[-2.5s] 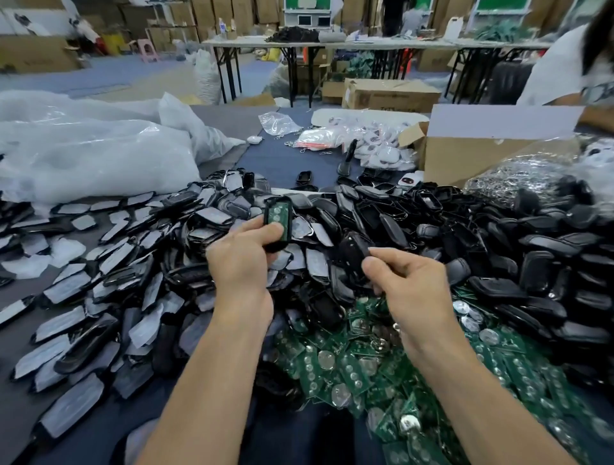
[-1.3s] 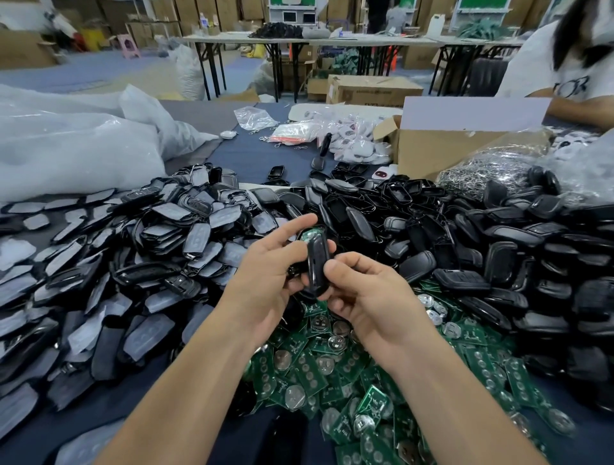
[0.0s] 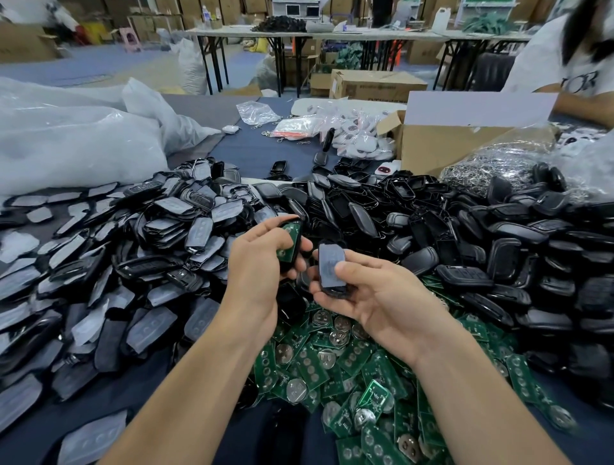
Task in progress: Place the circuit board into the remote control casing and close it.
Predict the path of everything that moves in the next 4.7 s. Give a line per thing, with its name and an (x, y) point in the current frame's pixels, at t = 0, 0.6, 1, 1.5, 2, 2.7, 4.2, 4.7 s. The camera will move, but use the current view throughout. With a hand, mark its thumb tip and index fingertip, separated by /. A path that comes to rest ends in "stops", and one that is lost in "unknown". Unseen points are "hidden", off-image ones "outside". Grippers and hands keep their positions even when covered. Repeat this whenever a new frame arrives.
black remote casing shell: (290, 244) (304, 241) (322, 259) (320, 262) (314, 262) (323, 264) (333, 261) (334, 256)
green circuit board: (289, 239) (305, 237) (323, 255) (320, 259) (315, 259) (322, 261) hidden hidden
black remote cover with grey button pad: (332, 268) (344, 262) (349, 261) (337, 263) (335, 259) (333, 262) (338, 259) (337, 253)
left hand: (287, 247)/(302, 222) (308, 239)/(316, 224) (323, 249)/(322, 238) (319, 252)/(317, 240) (319, 249)/(321, 237) (324, 260)/(323, 234) (333, 276)/(333, 242) (322, 254)/(332, 240)
right hand: (333, 271)/(315, 262) (356, 247)/(334, 254) (360, 249)/(333, 250) (343, 262)/(325, 251) (341, 253)/(330, 242) (335, 260)/(332, 241) (338, 277)/(328, 242) (340, 258)/(335, 243)

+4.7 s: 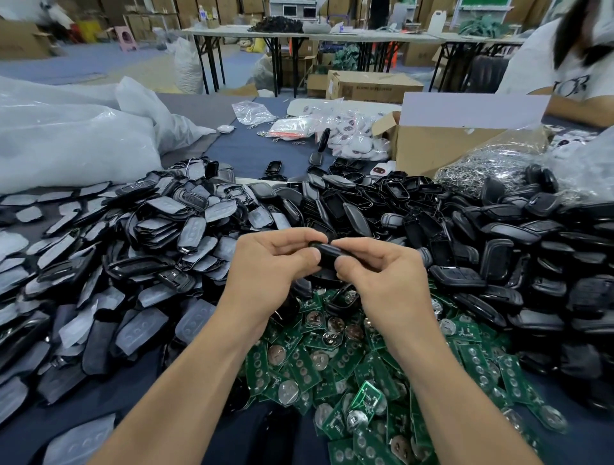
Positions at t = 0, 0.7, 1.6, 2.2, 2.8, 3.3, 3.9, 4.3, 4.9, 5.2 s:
black remote casing shell: (328, 256) (331, 257) (319, 254) (512, 162) (558, 222) stops
black remote cover with grey button pad: (331, 252) (335, 253) (321, 251) (512, 159) (558, 219) stops
black remote casing shell: hidden hidden hidden (383, 283) (369, 285) (341, 264) (283, 241) (284, 242) (297, 248) (305, 250)
green circuit board: hidden hidden hidden hidden hidden hidden hidden (321, 308) (327, 252) (348, 250)
left hand: (317, 254)/(326, 240) (322, 249)/(332, 239) (304, 224)/(328, 250) (288, 214)/(316, 231) (289, 222)/(312, 232) (335, 245)/(353, 261) (277, 219)/(298, 231) (282, 218)/(302, 230) (293, 226)/(308, 242) (299, 227)/(313, 246)
right hand: (334, 258)/(330, 242) (330, 265)/(327, 245) (309, 274)/(308, 267) (407, 215)/(416, 191) (369, 276)/(373, 274) (341, 271)/(348, 263) (303, 325)/(308, 296) (309, 310)/(313, 307) (336, 239)/(329, 251) (348, 253)/(352, 231)

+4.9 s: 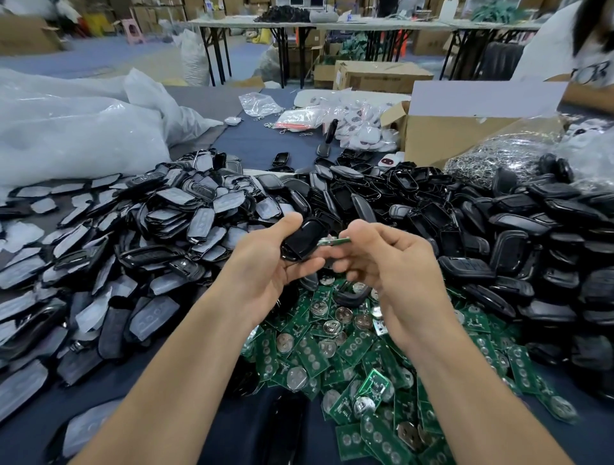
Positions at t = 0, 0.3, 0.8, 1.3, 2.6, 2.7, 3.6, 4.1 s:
black remote casing shell: (305, 239) (313, 240) (311, 242) (313, 238) (321, 253) stops
green circuit board: (335, 242) (355, 240) (353, 246) (351, 235) (328, 254) (327, 256) stops
left hand: (300, 217)/(316, 233) (307, 217)/(321, 237) (311, 215)/(330, 232) (299, 221)/(319, 233) (316, 229)/(341, 256) (317, 231)/(340, 258) (318, 225)/(344, 256) (312, 224)/(338, 259)
right hand: (343, 229)/(337, 241) (355, 243)/(360, 221) (357, 244)/(354, 223) (352, 239)/(354, 230) (338, 250)/(339, 256) (339, 251)/(340, 256) (338, 251)/(339, 250) (336, 254)/(334, 253)

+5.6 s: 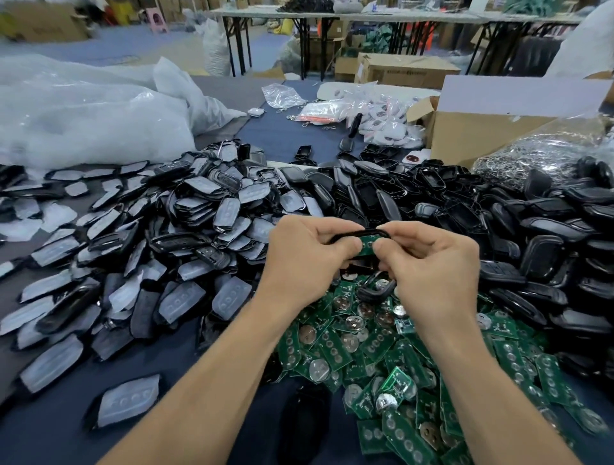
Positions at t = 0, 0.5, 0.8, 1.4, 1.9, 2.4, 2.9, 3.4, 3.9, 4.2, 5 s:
black remote casing shell: (359, 244) (262, 182) (194, 174) (305, 205) (325, 221) (317, 221) (331, 222) (313, 213) (319, 221) (315, 219) (340, 224)
green circuit board: (365, 245) (262, 179) (192, 169) (306, 203) (326, 216) (317, 215) (331, 217) (311, 208) (319, 216) (315, 215) (341, 219)
black remote cover with grey button pad: hidden (299, 241) (260, 232) (333, 247) (351, 237) (354, 231) (362, 226) (352, 228) (352, 226) (361, 219) (369, 224)
left hand: (355, 243)/(367, 231) (266, 192)/(254, 181) (199, 179)/(189, 177) (304, 207)/(297, 203) (326, 221)/(322, 205) (319, 220)/(321, 210) (333, 221)/(341, 213) (314, 213)/(320, 206) (322, 221)/(332, 214) (318, 218)/(328, 206) (340, 226)/(351, 213)
right hand: (372, 243)/(377, 230) (309, 265)/(292, 257) (272, 234)/(263, 217) (342, 254)/(339, 240) (356, 243)/(356, 224) (361, 238)/(352, 220) (379, 224)/(360, 217) (360, 230)/(358, 239) (358, 226)/(353, 239) (370, 223)/(368, 226) (345, 238)/(349, 222)

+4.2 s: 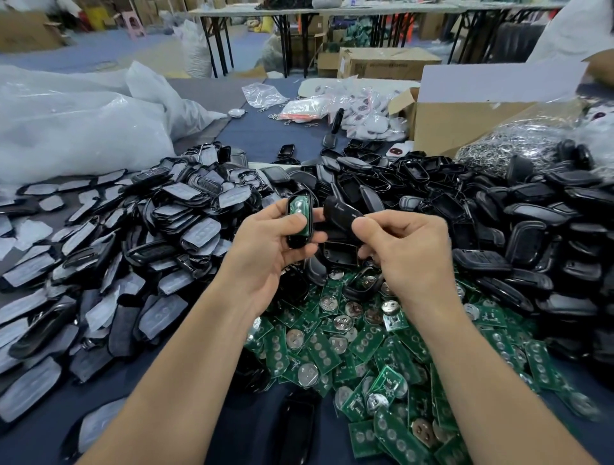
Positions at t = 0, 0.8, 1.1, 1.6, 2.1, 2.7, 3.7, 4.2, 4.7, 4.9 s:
black remote casing shell: (299, 220) (325, 223) (326, 224) (309, 221) (315, 224) (331, 226) (328, 231) (332, 232) (336, 237) (337, 236)
green circuit board: (299, 216) (326, 218) (327, 219) (310, 215) (315, 219) (332, 224) hidden hidden hidden hidden
black remote cover with grey button pad: (345, 218) (355, 222) (359, 217) (364, 213) (336, 227) (340, 226) (335, 229) stops
left hand: (303, 219)/(312, 206) (325, 226)/(335, 212) (330, 226)/(342, 211) (314, 224)/(318, 208) (321, 222)/(320, 204) (335, 243)/(339, 211) (336, 235)/(331, 213) (339, 246)/(334, 216) (325, 229)/(336, 219) (324, 228)/(331, 216)
right hand: (355, 221)/(353, 224) (331, 238)/(334, 221) (342, 226)/(336, 215) (366, 215)/(352, 203) (335, 235)/(322, 217) (333, 242)/(329, 217) (336, 251)/(329, 219) (330, 253)/(334, 222) (353, 231)/(345, 221) (349, 233)/(348, 225)

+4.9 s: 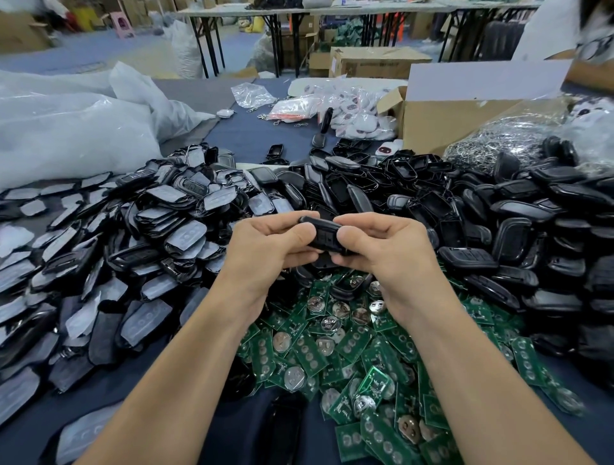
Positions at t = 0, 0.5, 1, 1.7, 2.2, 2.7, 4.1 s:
black remote casing shell: (323, 237) (322, 232) (311, 229) (301, 227) (307, 216) (265, 239) (286, 238)
green circuit board: hidden hidden hidden hidden (308, 213) (270, 235) (287, 234)
black remote cover with grey button pad: (325, 233) (324, 229) (318, 228) (343, 224) (343, 231) (334, 235) (322, 249)
left hand: (310, 229)/(317, 216) (325, 243)/(322, 200) (322, 224)/(308, 201) (294, 204)/(297, 197) (293, 205)/(303, 199) (274, 215)/(298, 197) (321, 221)/(319, 219)
right hand: (336, 234)/(334, 225) (340, 233)/(334, 221) (324, 243)/(317, 227) (347, 222)/(331, 230) (342, 242)/(335, 233) (336, 245)/(331, 231) (325, 250)/(325, 247)

